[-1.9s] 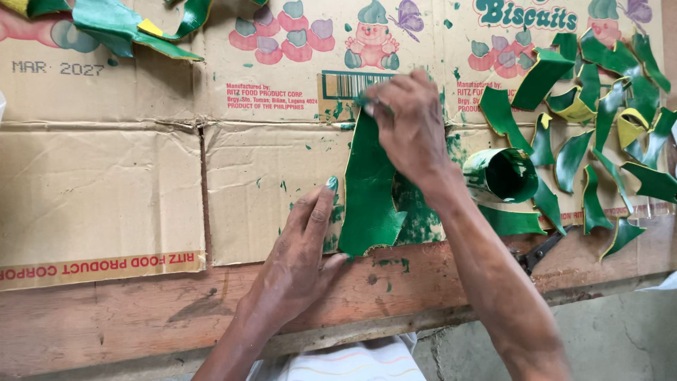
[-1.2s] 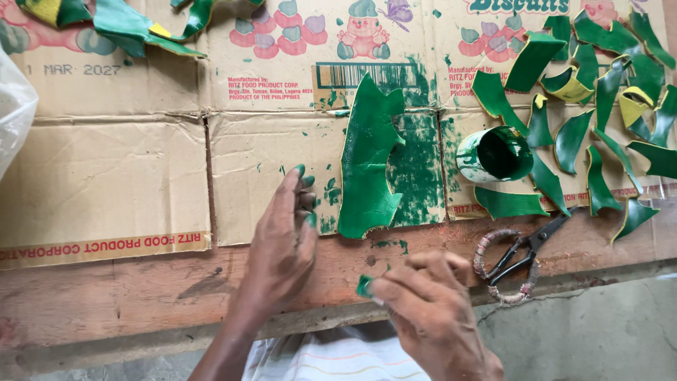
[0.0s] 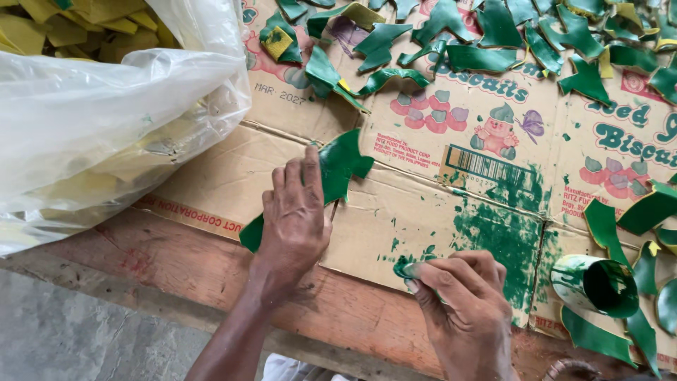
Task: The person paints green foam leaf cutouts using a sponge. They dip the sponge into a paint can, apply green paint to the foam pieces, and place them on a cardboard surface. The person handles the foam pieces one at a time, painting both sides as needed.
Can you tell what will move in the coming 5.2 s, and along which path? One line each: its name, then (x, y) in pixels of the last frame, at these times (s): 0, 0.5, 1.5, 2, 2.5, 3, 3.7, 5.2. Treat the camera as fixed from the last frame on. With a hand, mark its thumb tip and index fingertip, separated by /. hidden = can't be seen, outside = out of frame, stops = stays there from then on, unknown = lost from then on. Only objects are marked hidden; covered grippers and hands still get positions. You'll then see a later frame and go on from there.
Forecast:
small paint-soaked green sponge: (405, 269) (388, 258) (465, 266) (492, 265) (499, 261) (558, 320) (615, 368) outside
large broad green foam cutout: (317, 180) (333, 168) (448, 176) (506, 107) (510, 104) (507, 92) stops
bunch of curled green and yellow foam scraps: (629, 222) (629, 222) (629, 222) (629, 222) (629, 222) (629, 222) (629, 222) outside
left hand: (320, 215)/(307, 146) (325, 180)/(352, 138) (427, 203)/(466, 137) (513, 133)/(555, 73) (522, 133)/(574, 81) (591, 234)/(637, 219) (607, 223)/(618, 201) outside
right hand: (411, 283)/(416, 268) (395, 273)/(398, 258) (465, 275)/(477, 264) (492, 279)/(506, 265) (499, 273)/(515, 261) (553, 336)/(580, 327) (604, 375)/(635, 375) outside

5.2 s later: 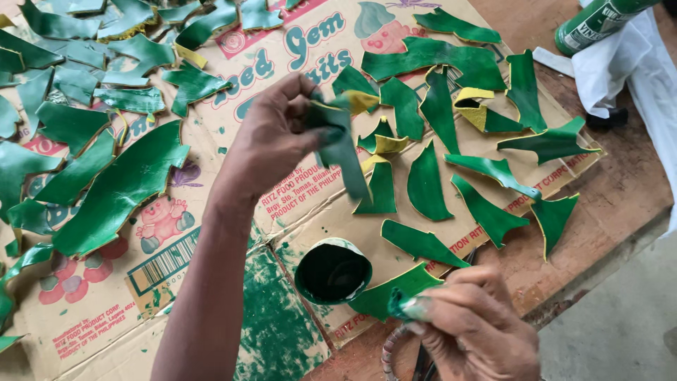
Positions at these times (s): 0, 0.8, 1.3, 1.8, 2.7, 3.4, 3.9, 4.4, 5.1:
small paint-soaked green sponge: (399, 305) (367, 326) outside outside (483, 272) (499, 236) (504, 232) (539, 300) (484, 281)
bunch of curled green and yellow foam scraps: (341, 132) (262, 222) (182, 354) (173, 324) stops
bunch of pointed green foam scraps: (444, 222) (444, 222) (444, 222) (444, 222) (422, 251) (423, 185) (454, 201) (495, 209) (440, 226)
left hand: (338, 141)/(332, 105) (251, 222)/(233, 197) (196, 380)/(148, 321) (373, 368)/(392, 308) (416, 269)/(421, 245) (428, 204)/(419, 178) (481, 221)/(489, 188) (525, 230)/(525, 206) (442, 238)/(439, 221)
right hand: (404, 315)/(416, 298) (373, 335)/(380, 317) outside outside (479, 284)/(501, 269) (501, 247)/(519, 230) (502, 241)/(525, 225) (532, 312)/(557, 294) (485, 292)/(501, 282)

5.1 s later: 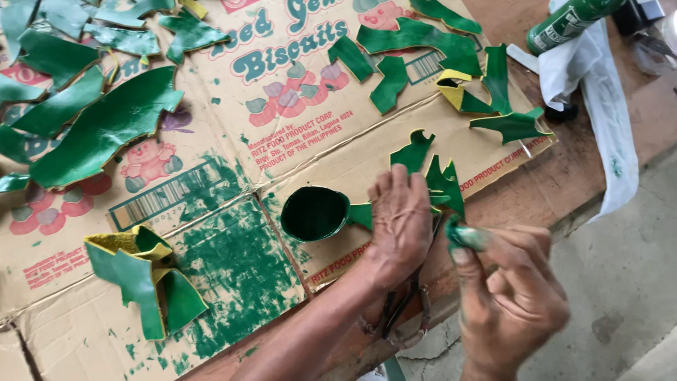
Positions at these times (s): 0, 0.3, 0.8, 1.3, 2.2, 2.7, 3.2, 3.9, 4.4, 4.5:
small paint-soaked green sponge: (455, 232) (444, 223) (476, 244) (403, 297) (192, 309) (214, 306) (331, 314) (445, 154) (466, 118) (474, 116)
bunch of curled green and yellow foam scraps: (145, 277) (145, 277) (145, 277) (145, 277) (175, 258) (104, 306) (63, 340) stops
bunch of pointed green foam scraps: (418, 190) (424, 187) (443, 190) (300, 230) (212, 288) (151, 310) (112, 305) stops
stack of small angular green foam scraps: (388, 84) (388, 84) (388, 84) (388, 84) (388, 84) (388, 84) (388, 84) (341, 95) (387, 117) (392, 95)
left hand: (418, 203)/(418, 187) (420, 181)/(417, 164) (451, 196)/(453, 187) (330, 261)/(300, 235) (252, 297)/(213, 225) (199, 319)/(120, 254) (285, 297)/(277, 246) (326, 103)/(311, 78) (371, 129)/(372, 101) (378, 113)/(381, 82)
right hand: (454, 243)/(470, 233) (445, 232)/(459, 225) (463, 238)/(478, 233) (379, 296)/(389, 287) (203, 317)/(195, 304) (222, 314)/(216, 299) (336, 311)/(341, 297) (448, 164)/(457, 149) (469, 123)/(477, 116) (476, 120)/(485, 115)

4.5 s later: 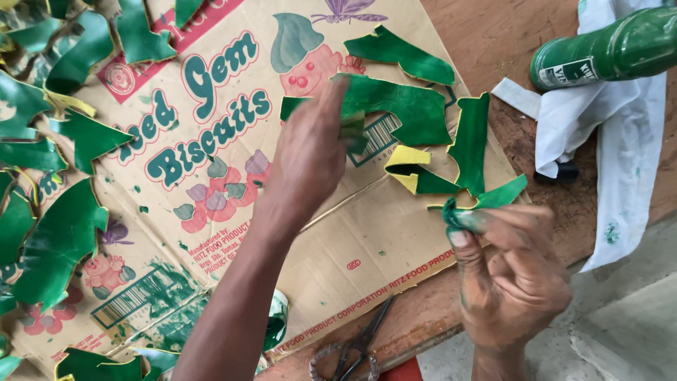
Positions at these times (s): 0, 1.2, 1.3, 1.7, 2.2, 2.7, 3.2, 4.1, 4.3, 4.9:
small paint-soaked green sponge: (453, 217) (512, 223) (516, 235) (474, 234) (318, 259) outside outside outside outside outside
stack of small angular green foam scraps: (351, 132) (387, 173) (389, 174) (437, 164) (202, 169) outside outside outside outside outside
long notched green foam cutout: (379, 99) (411, 158) (422, 156) (457, 177) (195, 145) outside outside outside outside outside
left hand: (338, 147)/(339, 100) (374, 170)/(372, 155) (376, 174)/(376, 153) (442, 168)/(442, 126) (226, 228)/(152, 184) outside outside/(81, 380) outside outside outside
right hand: (455, 225)/(469, 220) (511, 233)/(529, 229) (515, 241)/(530, 237) (482, 250)/(493, 244) (321, 272)/(333, 266) outside outside outside outside outside

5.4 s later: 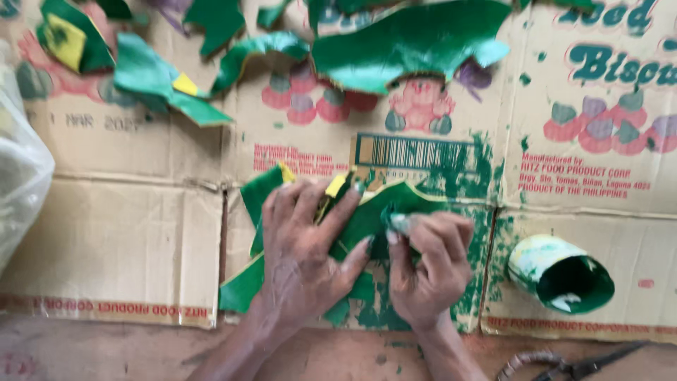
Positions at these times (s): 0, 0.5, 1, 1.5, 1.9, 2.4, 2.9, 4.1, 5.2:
small paint-soaked green sponge: (392, 220) (384, 218) (397, 226) (409, 224) (429, 238) (434, 256) (503, 325) (514, 334) (595, 274)
stack of small angular green foam scraps: (333, 212) (331, 202) (331, 198) (326, 194) (300, 211) (292, 217) (321, 263) stops
long notched green foam cutout: (372, 212) (372, 204) (371, 200) (369, 203) (346, 219) (340, 220) (454, 253) (433, 249) (433, 249)
short green foam scrap: hidden hidden hidden hidden hidden hidden hidden (401, 339) (324, 240)
left hand: (368, 247)/(356, 186) (364, 240)/(354, 182) (356, 230)/(345, 180) (361, 239)/(344, 178) (338, 243)/(323, 189) (323, 240)/(313, 188) (437, 280)/(414, 225) (378, 348)/(395, 340) (453, 296)/(478, 270)
right hand: (393, 226)/(403, 222) (385, 226)/(394, 219) (394, 232)/(408, 224) (409, 230)/(419, 226) (428, 244)/(438, 242) (425, 257)/(442, 257) (493, 335)/(516, 331) (503, 338)/(523, 340) (594, 281)/(596, 269)

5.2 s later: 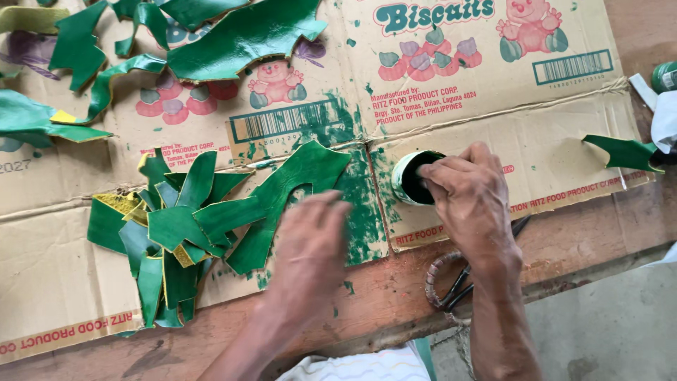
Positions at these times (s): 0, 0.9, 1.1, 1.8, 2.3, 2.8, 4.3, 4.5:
small paint-soaked green sponge: (422, 174) (433, 174) (432, 168) (357, 156) (356, 136) (354, 149) (319, 168) (317, 109)
stack of small angular green foam scraps: (188, 206) (183, 182) (188, 200) stops
long notched green foam cutout: (288, 185) (288, 185) (290, 175) (299, 183) (297, 176) (306, 169) (273, 188) (272, 190)
left hand: (336, 231)/(345, 202) (227, 209)/(219, 172) (287, 222)/(270, 186) (305, 229)/(289, 183) (337, 258)/(319, 211) (367, 246)/(371, 195) (273, 234)/(271, 207) (274, 234)/(270, 208)
right hand: (425, 180)/(420, 169) (436, 180)/(431, 170) (439, 173)/(437, 162) (358, 165)/(360, 154) (359, 142)/(362, 132) (357, 156)/(359, 145) (324, 172)/(316, 165) (328, 117)/(318, 101)

